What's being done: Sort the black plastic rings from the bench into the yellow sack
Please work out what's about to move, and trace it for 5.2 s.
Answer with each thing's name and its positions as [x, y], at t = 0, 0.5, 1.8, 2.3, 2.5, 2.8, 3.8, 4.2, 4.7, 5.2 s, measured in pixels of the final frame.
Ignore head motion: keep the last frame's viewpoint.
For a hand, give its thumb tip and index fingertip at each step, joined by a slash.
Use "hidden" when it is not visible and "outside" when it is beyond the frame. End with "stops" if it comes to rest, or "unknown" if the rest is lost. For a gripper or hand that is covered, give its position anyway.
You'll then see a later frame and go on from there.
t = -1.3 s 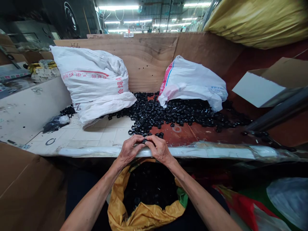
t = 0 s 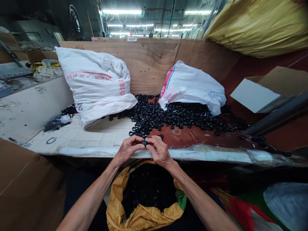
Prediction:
black plastic ring: [144, 143] [148, 168] hidden hidden hidden hidden hidden hidden hidden hidden
left hand: [145, 147]/[144, 143] [143, 172]/[149, 169] [145, 142]/[143, 135] [144, 141]/[145, 136] [143, 141]/[143, 136] [145, 142]/[143, 142] [146, 143]/[148, 138] stops
right hand: [149, 145]/[146, 144] [148, 164]/[149, 171] [153, 141]/[151, 139] [149, 140]/[147, 138] stops

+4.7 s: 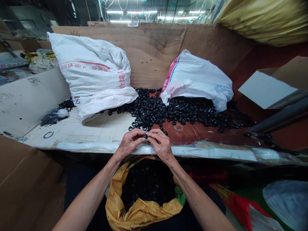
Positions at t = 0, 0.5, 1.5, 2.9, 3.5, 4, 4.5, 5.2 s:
black plastic ring: [145, 136] [146, 137] [145, 143] hidden hidden hidden hidden hidden
left hand: [145, 139]/[147, 135] [146, 140]/[148, 136] [144, 147]/[146, 143] [140, 136]/[143, 132] [139, 134]/[141, 134] [141, 138]/[143, 132] [141, 141]/[143, 135] [141, 140]/[140, 135]
right hand: [150, 137]/[146, 134] [149, 137]/[147, 133] [148, 147]/[147, 147] [167, 139]/[164, 138] [153, 140]/[149, 139] [150, 138]/[148, 135] [144, 138]/[144, 136] [144, 138]/[143, 134]

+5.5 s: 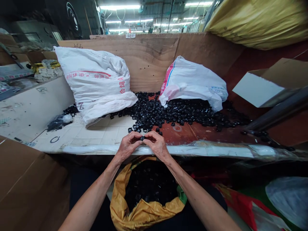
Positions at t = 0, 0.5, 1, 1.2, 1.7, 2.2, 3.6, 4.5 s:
black plastic ring: [142, 138] [142, 139] [142, 139] [141, 140] [142, 139] [143, 148] hidden hidden
black plastic ring: hidden hidden hidden hidden hidden hidden [159, 129] [149, 138]
left hand: [142, 142]/[142, 138] [142, 142]/[142, 138] [142, 142]/[142, 139] [142, 143]/[143, 139] [141, 142]/[141, 139] [142, 151]/[144, 147] [150, 135]/[151, 134] [148, 142]/[148, 138]
right hand: [144, 140]/[144, 138] [145, 140]/[144, 138] [144, 139]/[142, 139] [144, 137]/[145, 144] [144, 141]/[144, 142] [146, 148]/[144, 148] [159, 135]/[158, 134] [152, 140]/[150, 138]

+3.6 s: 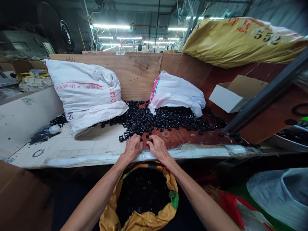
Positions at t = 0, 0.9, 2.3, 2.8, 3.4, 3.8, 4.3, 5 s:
black plastic ring: [148, 137] [139, 146] [138, 146] [138, 145] [139, 147] [136, 158] [137, 161] hidden
left hand: [140, 143]/[141, 141] [138, 149]/[138, 146] [138, 149]/[139, 146] [138, 149]/[138, 147] [138, 150]/[139, 148] [137, 161]/[137, 159] [136, 166]/[135, 162] [135, 189]/[143, 185]
right hand: [149, 142]/[148, 141] [142, 147]/[140, 145] [141, 147]/[138, 146] [140, 146]/[140, 149] [141, 149]/[139, 149] [140, 159]/[138, 160] [140, 162]/[139, 165] [138, 181]/[142, 182]

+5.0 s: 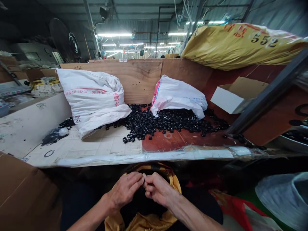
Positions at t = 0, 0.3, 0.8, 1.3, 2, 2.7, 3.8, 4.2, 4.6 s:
left hand: [139, 188]/[147, 183] [135, 158]/[128, 143] [139, 138]/[136, 125] [142, 139]/[140, 128] [136, 150]/[131, 142] [139, 150]/[140, 150] [142, 151]/[143, 148] stops
right hand: [142, 180]/[145, 182] [151, 159]/[151, 160] [156, 129]/[166, 125] [145, 130]/[149, 125] [148, 151]/[147, 149] [145, 146]/[142, 148] [145, 148]/[144, 145] [145, 150]/[144, 149] [145, 149]/[142, 149]

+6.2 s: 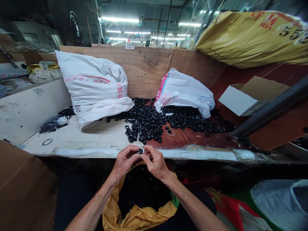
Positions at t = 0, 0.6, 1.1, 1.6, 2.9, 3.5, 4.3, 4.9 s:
black plastic ring: [141, 151] [140, 159] [139, 163] hidden hidden hidden hidden hidden
black plastic ring: hidden hidden hidden [135, 140] [140, 144] [141, 145] [140, 149] [144, 159]
left hand: [139, 154]/[139, 151] [139, 164]/[139, 160] [136, 164]/[138, 161] [133, 143]/[134, 140] [141, 148]/[140, 143] [141, 149]/[140, 146] [140, 152]/[140, 149] [143, 164]/[142, 160]
right hand: [143, 154]/[142, 153] [143, 160]/[142, 162] [142, 160]/[143, 164] [145, 142]/[143, 142] [143, 146]/[142, 144] [143, 145]/[142, 142] [144, 150]/[141, 149] [146, 160]/[144, 160]

